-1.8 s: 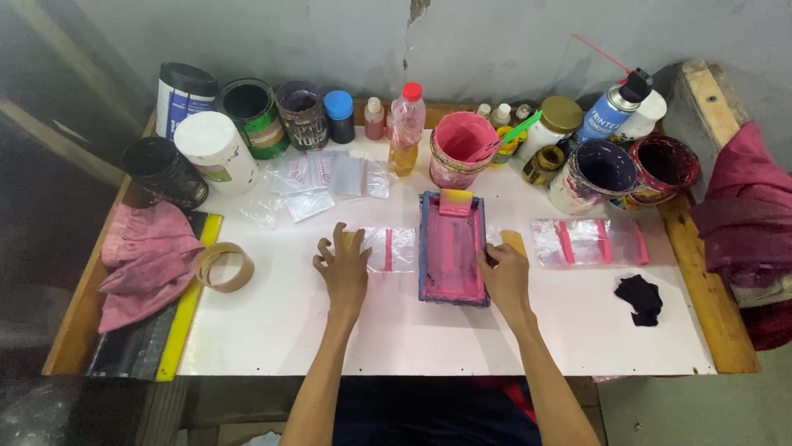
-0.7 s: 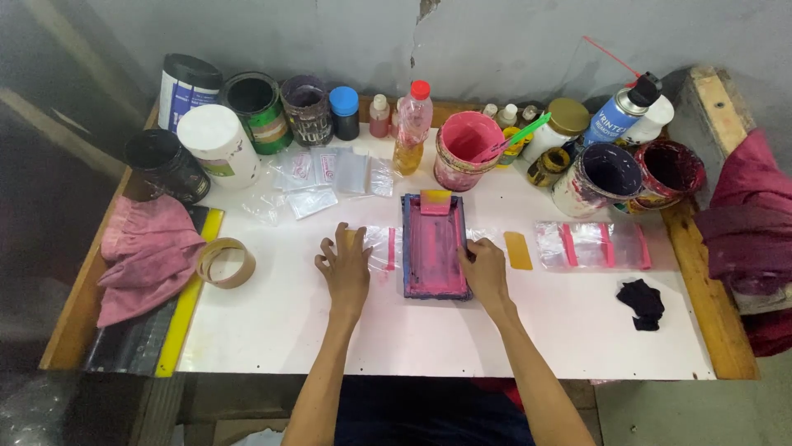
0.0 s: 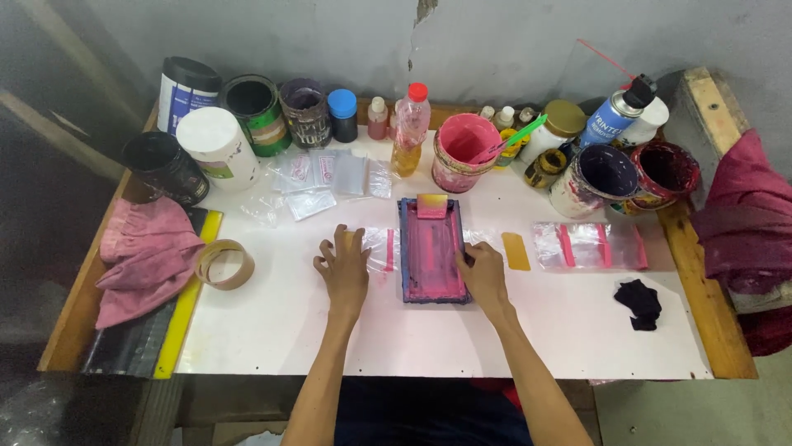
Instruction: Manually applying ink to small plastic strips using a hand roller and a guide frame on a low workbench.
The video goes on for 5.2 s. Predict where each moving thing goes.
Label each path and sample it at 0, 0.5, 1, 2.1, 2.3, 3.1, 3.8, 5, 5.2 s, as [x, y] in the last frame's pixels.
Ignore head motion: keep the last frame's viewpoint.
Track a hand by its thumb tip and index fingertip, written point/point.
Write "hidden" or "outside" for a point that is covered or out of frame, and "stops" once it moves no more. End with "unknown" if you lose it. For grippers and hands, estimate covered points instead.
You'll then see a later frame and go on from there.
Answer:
left hand: [364, 252]/[363, 235] [366, 253]/[363, 235] [365, 253]/[363, 235] [408, 252]/[408, 236] [409, 253]/[408, 236] [406, 250]/[408, 241] [407, 253]/[406, 243] [408, 244]/[405, 243] [410, 245]/[405, 243]
right hand: [458, 254]/[460, 248] [458, 256]/[464, 247] [458, 257]/[463, 249] [459, 257]/[462, 244] [460, 257]/[464, 244] [442, 205]/[426, 190] [441, 218]/[427, 214] [442, 212]/[430, 206] [442, 214]/[428, 206]

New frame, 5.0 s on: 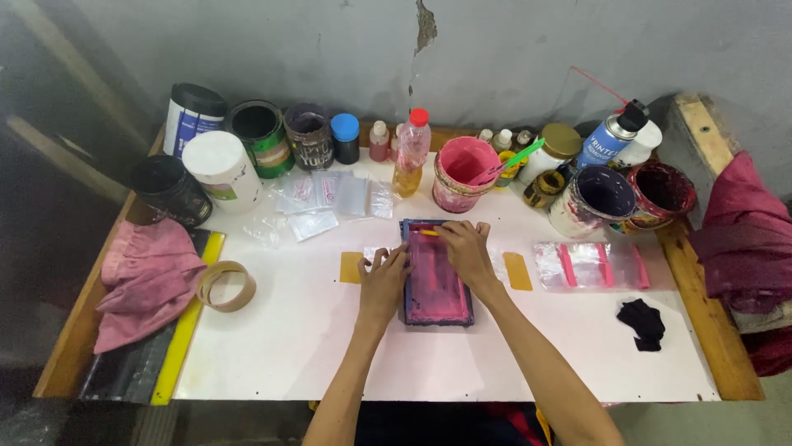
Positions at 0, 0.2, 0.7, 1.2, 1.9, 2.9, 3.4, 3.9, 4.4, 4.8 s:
small yellow squeegee: [432, 233] [434, 233] [431, 232] [432, 237] [436, 299] [427, 233] [427, 273] [436, 291] [441, 232] [441, 262]
right hand: [444, 234]/[432, 228] [444, 235]/[431, 228] [442, 233]/[429, 231] [439, 239]/[429, 234] [454, 305]/[439, 295] [434, 233]/[425, 237] [439, 273]/[423, 265] [449, 294]/[433, 294] [447, 232]/[440, 233] [452, 265]/[443, 262]

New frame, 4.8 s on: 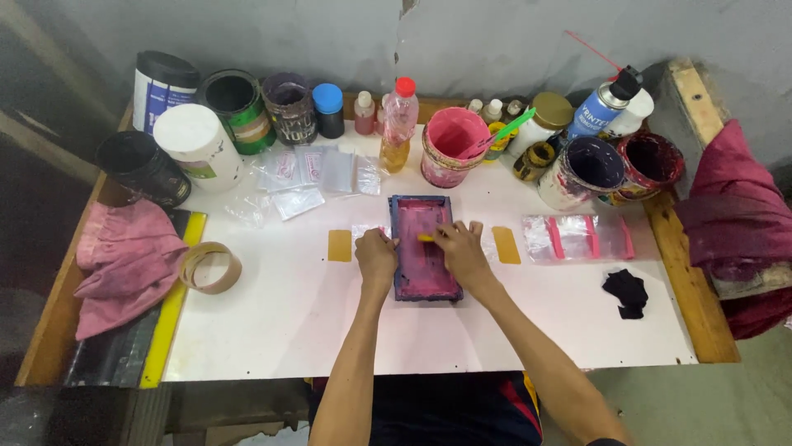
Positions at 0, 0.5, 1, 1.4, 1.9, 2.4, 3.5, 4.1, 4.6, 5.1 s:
small yellow squeegee: [431, 238] [433, 269] [422, 209] [425, 273] [428, 209] [423, 201] stops
left hand: [396, 241]/[391, 248] [394, 241]/[391, 248] [395, 242]/[391, 248] [397, 242]/[391, 248] [393, 243]/[390, 248] [398, 243]/[394, 247] [357, 245]/[358, 236] stops
right hand: [442, 241]/[432, 237] [453, 273]/[437, 271] [435, 212]/[422, 210] [447, 276]/[427, 267] [438, 208]/[427, 209] [425, 199]/[419, 193] [451, 258]/[456, 249] stops

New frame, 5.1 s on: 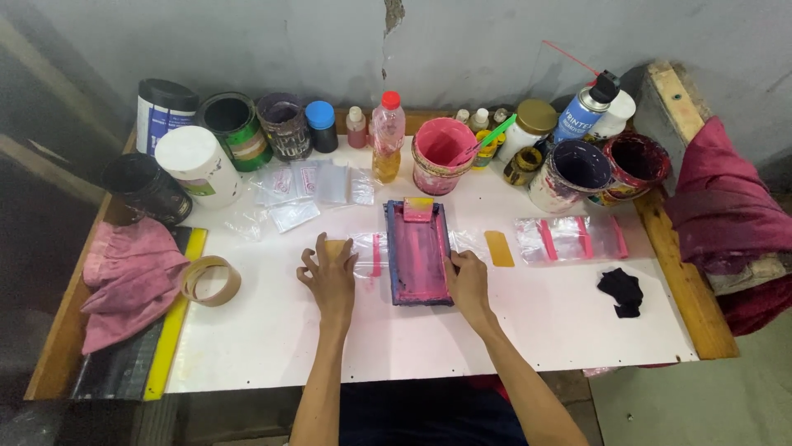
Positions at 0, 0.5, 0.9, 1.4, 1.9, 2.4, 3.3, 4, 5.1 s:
small blue screen-printing frame with pink ink: [420, 254] [420, 254] [420, 253] [433, 250] [480, 258] [470, 255] [460, 255] stops
small yellow squeegee: [418, 207] [418, 207] [418, 207] [430, 202] [480, 210] [466, 209] [455, 210] stops
left hand: [355, 257]/[353, 245] [354, 258]/[353, 244] [354, 257]/[353, 244] [354, 257]/[352, 245] [352, 256]/[352, 245] [348, 256]/[349, 241] [444, 280]/[437, 267] [443, 285]/[435, 267] [439, 277]/[433, 262]
right hand: [444, 260]/[448, 256] [445, 261]/[448, 256] [445, 261]/[448, 257] [457, 258]/[459, 252] [509, 267]/[510, 260] [498, 261]/[497, 255] [488, 261]/[489, 255] stops

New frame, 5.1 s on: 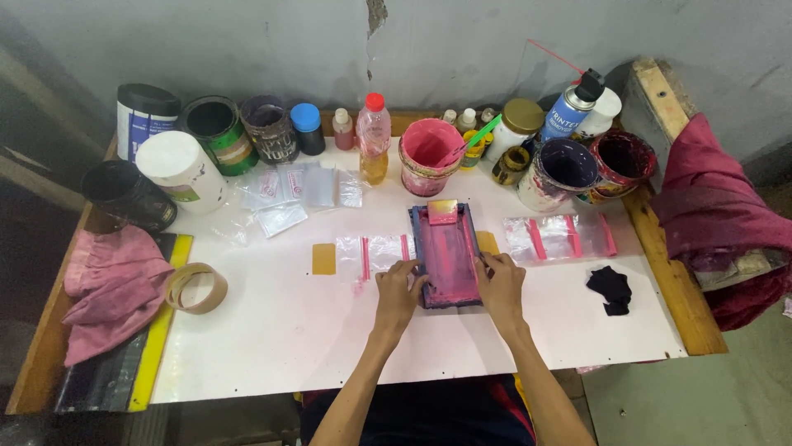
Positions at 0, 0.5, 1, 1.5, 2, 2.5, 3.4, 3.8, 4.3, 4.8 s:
small yellow squeegee: [442, 211] [442, 211] [442, 211] [444, 227] [443, 220] [445, 223] [441, 222] [445, 242] [453, 289] [453, 226]
right hand: [476, 262]/[480, 254] [466, 231]/[457, 214] [448, 208]/[439, 201] [457, 227]/[445, 223] [458, 217]/[445, 218] [457, 222]/[445, 222] [453, 217]/[441, 220] [456, 241]/[445, 239] [473, 289]/[451, 284] [464, 228]/[451, 226]

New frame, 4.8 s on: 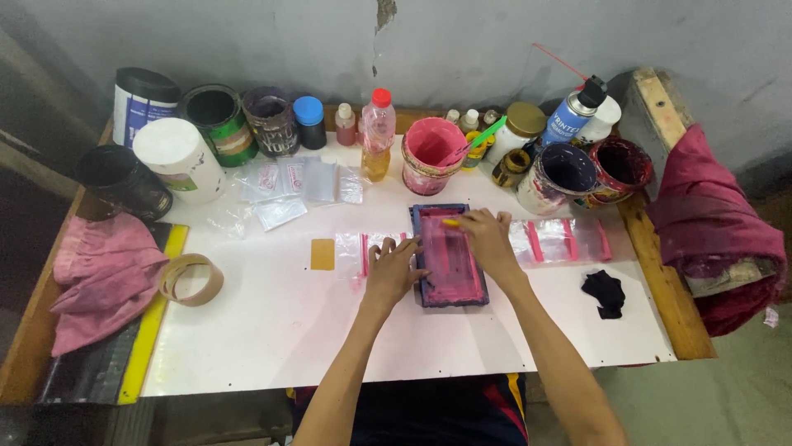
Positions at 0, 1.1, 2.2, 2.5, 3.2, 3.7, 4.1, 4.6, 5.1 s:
small yellow squeegee: [454, 223] [447, 282] [451, 235] [456, 275] [443, 215] [445, 253] [456, 267] [436, 215] [444, 274]
left hand: [426, 274]/[421, 254] [418, 261]/[421, 255] [423, 269]/[420, 256] [425, 268]/[419, 255] [423, 264]/[422, 257] [424, 264]/[422, 256] [423, 265]/[421, 255] [422, 265]/[422, 256] [416, 255]/[423, 256]
right hand: [465, 225]/[452, 223] [469, 282]/[447, 278] [461, 236]/[450, 234] [470, 281]/[458, 271] [453, 216]/[443, 216] [462, 257]/[448, 250] [474, 273]/[456, 266] [448, 215]/[436, 215] [460, 272]/[441, 269]

